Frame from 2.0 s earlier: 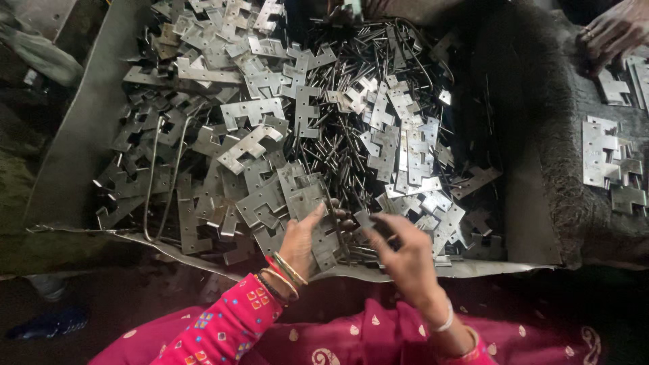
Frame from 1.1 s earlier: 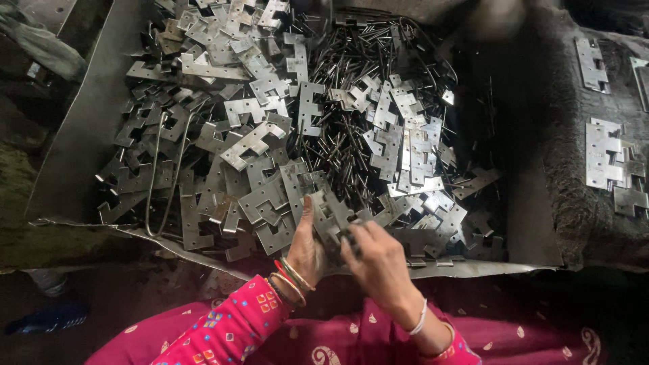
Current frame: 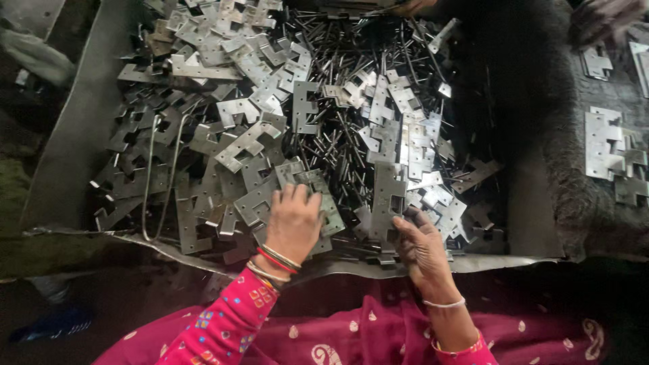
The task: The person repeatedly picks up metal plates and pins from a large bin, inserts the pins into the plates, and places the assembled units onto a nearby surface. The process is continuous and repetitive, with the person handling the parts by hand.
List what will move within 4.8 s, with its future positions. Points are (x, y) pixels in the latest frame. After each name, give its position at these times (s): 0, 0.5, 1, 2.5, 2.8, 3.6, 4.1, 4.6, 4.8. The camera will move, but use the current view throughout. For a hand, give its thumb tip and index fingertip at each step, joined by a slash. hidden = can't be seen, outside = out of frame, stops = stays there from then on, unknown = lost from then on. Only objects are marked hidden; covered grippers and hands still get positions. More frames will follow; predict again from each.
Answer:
notched steel hinge plate: (385, 201) (420, 195) (618, 103) (631, 165) stops
notched steel hinge plate: (396, 201) (434, 196) (637, 101) (642, 165) stops
notched steel hinge plate: hidden hidden hidden (348, 198) (364, 254) (363, 253) (366, 204) (314, 197) (334, 213)
notched steel hinge plate: hidden hidden hidden (381, 212) (383, 207) (394, 203) (395, 196) (394, 185) (351, 197)
thin steel pin: hidden hidden hidden hidden hidden hidden hidden (340, 220) (357, 228)
left hand: (322, 214)/(313, 202) (333, 214)/(328, 197) (361, 239)/(348, 196) (349, 224)/(360, 202) (353, 246)/(355, 243) (356, 246)/(353, 244) (362, 223)/(363, 213) (327, 190)/(336, 183) (327, 186)/(349, 191)
right hand: (399, 222)/(400, 209) (444, 200)/(443, 190) (630, 100)/outside (401, 211)/(403, 207) (382, 227)/(399, 213) (396, 211)/(406, 206) (399, 207)/(405, 200) (401, 198)/(404, 193) (359, 205)/(360, 197)

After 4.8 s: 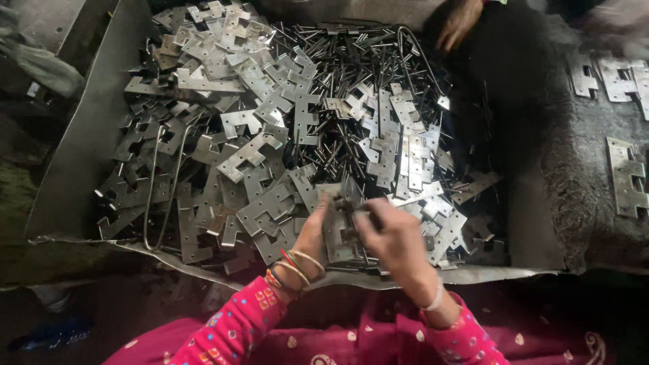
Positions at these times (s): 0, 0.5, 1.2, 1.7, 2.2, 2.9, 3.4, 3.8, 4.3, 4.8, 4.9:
notched steel hinge plate: (335, 223) (336, 216) (386, 222) (409, 221) (611, 147) (599, 156) stops
notched steel hinge plate: (352, 208) (346, 218) (396, 220) (422, 220) (629, 146) (611, 157) stops
notched steel hinge plate: hidden hidden hidden (297, 166) (256, 112) (362, 225) (375, 258) (325, 189) (348, 219) (352, 236) (358, 237)
notched steel hinge plate: hidden hidden hidden hidden hidden hidden hidden (402, 254) (392, 207) (361, 231) (367, 231)
thin steel pin: hidden hidden hidden hidden hidden hidden hidden (343, 228) (357, 231) hidden hidden
left hand: (328, 196)/(350, 202) (333, 197)/(357, 196) (333, 225)/(325, 209) (274, 157)/(273, 153) (254, 163)/(252, 129) (371, 238)/(363, 226) (362, 260)/(359, 256) (339, 193)/(347, 195) (352, 208)/(365, 212) (357, 218)/(371, 220) (358, 214)/(360, 212)
right hand: (359, 216)/(360, 208) (356, 244)/(363, 217) (400, 232)/(399, 218) (429, 229)/(425, 214) (621, 156)/(633, 149) (421, 214)/(428, 199) (408, 254)/(407, 235) (410, 257)/(410, 239) (395, 225)/(399, 218) (367, 254)/(363, 236) (372, 250)/(368, 236)

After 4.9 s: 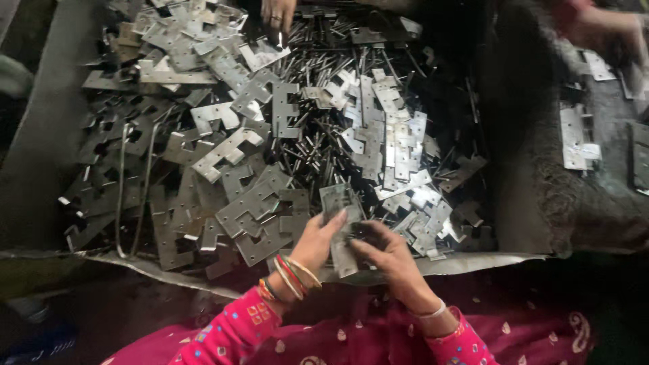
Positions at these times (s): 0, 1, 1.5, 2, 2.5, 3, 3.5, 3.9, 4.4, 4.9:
notched steel hinge plate: (340, 231) (628, 148) (579, 132) (579, 132) (579, 132) (579, 132) (579, 132) (579, 132) (579, 132) hidden
notched steel hinge plate: (349, 225) (645, 148) (589, 133) (589, 133) (589, 133) (589, 133) (589, 133) (589, 133) (589, 133) hidden
notched steel hinge plate: hidden (206, 154) (296, 199) (355, 237) (354, 248) (297, 194) (277, 195) (317, 214) (339, 223) (364, 217)
notched steel hinge plate: hidden hidden hidden hidden (424, 217) (412, 201) (370, 206) (332, 217) (349, 219) (376, 215)
thin steel pin: hidden hidden hidden hidden hidden (326, 204) (292, 205) hidden hidden hidden
left hand: (340, 206)/(342, 204) (179, 131)/(190, 129) (278, 173)/(302, 178) (344, 250)/(336, 237) (342, 253)/(343, 244) (302, 174)/(314, 174) (284, 171)/(298, 181) (295, 188)/(327, 195) (339, 200)/(344, 199) (255, 183)/(243, 180)
right hand: (355, 242)/(351, 228) (632, 167)/(647, 158) (495, 190)/(509, 177) (389, 235)/(386, 225) (428, 208)/(430, 206) (442, 207)/(431, 199) (397, 228)/(391, 214) (338, 255)/(341, 226) (357, 238)/(352, 221) (372, 232)/(375, 216)

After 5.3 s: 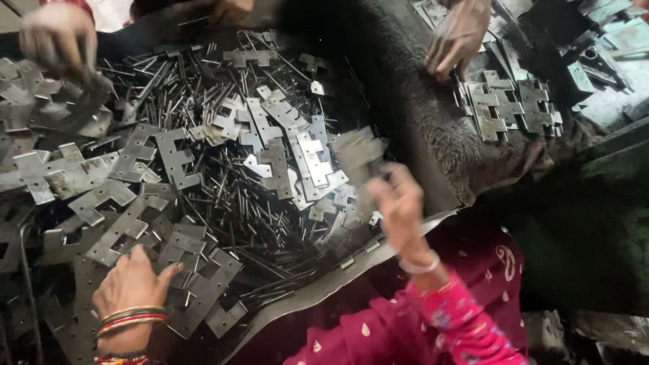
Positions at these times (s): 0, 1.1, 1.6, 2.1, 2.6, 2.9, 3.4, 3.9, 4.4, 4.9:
notched steel hinge plate: (357, 162) (426, 102) (426, 102) (426, 102) (426, 102) hidden hidden hidden hidden hidden
notched steel hinge plate: (367, 158) (432, 102) (432, 102) (432, 102) (432, 102) hidden hidden hidden hidden hidden
notched steel hinge plate: hidden (276, 266) (283, 283) (287, 277) (191, 258) (248, 272) (255, 260) (280, 251) (425, 82) (435, 70)
notched steel hinge plate: hidden hidden (328, 224) (327, 228) (321, 203) (252, 270) (264, 255) (289, 245) (435, 78) (443, 68)
notched steel hinge plate: hidden hidden hidden hidden hidden hidden hidden (178, 248) (65, 248) (179, 246)
left hand: (180, 266)/(140, 261) (279, 284)/(273, 270) (270, 289)/(269, 284) (285, 294)/(276, 273) (208, 240)/(215, 226) (217, 246)/(259, 238) (237, 236)/(261, 240) (183, 254)/(145, 244) (56, 243)/(34, 242) (154, 226)/(193, 228)
right hand: (372, 185)/(372, 173) (338, 272)/(341, 249) (341, 218)/(336, 201) (341, 224)/(325, 206) (321, 210)/(322, 204) (255, 264)/(252, 250) (279, 265)/(272, 253) (301, 250)/(298, 237) (447, 92)/(450, 87) (401, 105)/(407, 98)

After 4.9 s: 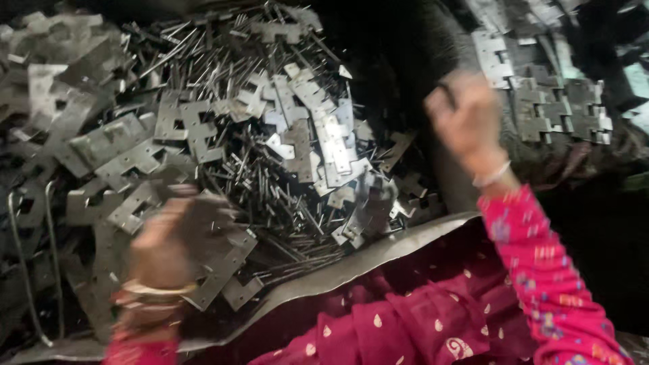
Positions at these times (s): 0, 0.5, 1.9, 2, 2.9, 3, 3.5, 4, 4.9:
notched steel hinge plate: (203, 223) (301, 266) (232, 247) (245, 246) (283, 244) (294, 239) (323, 216) (503, 40) (483, 66)
notched steel hinge plate: hidden (350, 221) (331, 195) (321, 215) (296, 235) (306, 231) (333, 212) (517, 36) (491, 66)
notched steel hinge plate: hidden hidden hidden hidden hidden hidden (234, 249) (227, 242) (190, 229)
left hand: (181, 201)/(218, 207) (293, 267)/(292, 261) (240, 216)/(261, 214) (245, 219)/(270, 217) (254, 231)/(237, 226) (214, 245)/(195, 238) (229, 261)/(212, 246) (231, 249)/(227, 249) (197, 254)/(206, 216)
right hand: (440, 101)/(448, 93) (348, 199)/(364, 178) (348, 170)/(346, 168) (331, 179)/(334, 177) (309, 245)/(301, 231) (316, 241)/(309, 226) (333, 222)/(328, 208) (505, 50)/(517, 46) (370, 234)/(351, 206)

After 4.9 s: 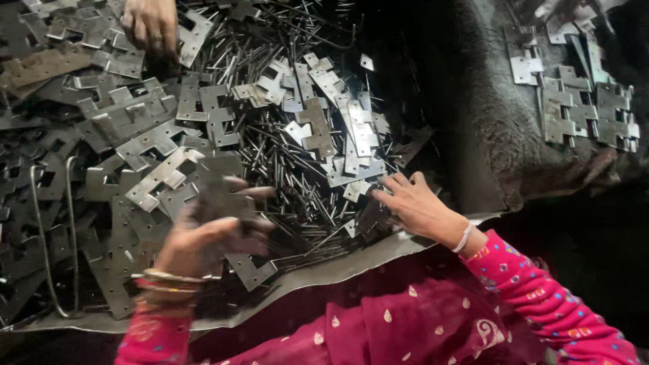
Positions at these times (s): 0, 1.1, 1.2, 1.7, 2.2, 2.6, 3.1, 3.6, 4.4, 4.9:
notched steel hinge plate: (223, 198) (238, 217) (251, 224) (267, 224) (302, 231) (321, 208) (560, 51) (556, 48) (550, 44) (550, 44)
notched steel hinge plate: (373, 213) (361, 211) (330, 205) (278, 223) (311, 226) (332, 205) (573, 48) (568, 46) (559, 43) (559, 43)
notched steel hinge plate: hidden hidden hidden hidden hidden hidden (124, 164) (235, 204) (332, 243) (318, 219)
left hand: (229, 222)/(238, 187) (239, 188)/(255, 190) (259, 198)/(271, 197) (265, 200)/(284, 200) (286, 210)/(269, 208) (252, 237)/(227, 222) (136, 160)/(141, 161) (213, 180)/(241, 179) (316, 250)/(323, 239) (326, 236)/(324, 226)
right hand: (390, 221)/(373, 192) (370, 200)/(367, 193) (361, 204)/(358, 193) (320, 264)/(303, 244) (328, 231)/(320, 225) (342, 208)/(335, 200) (568, 64)/(562, 65) (506, 68)/(519, 62) (380, 229)/(380, 201) (401, 179)/(399, 170)

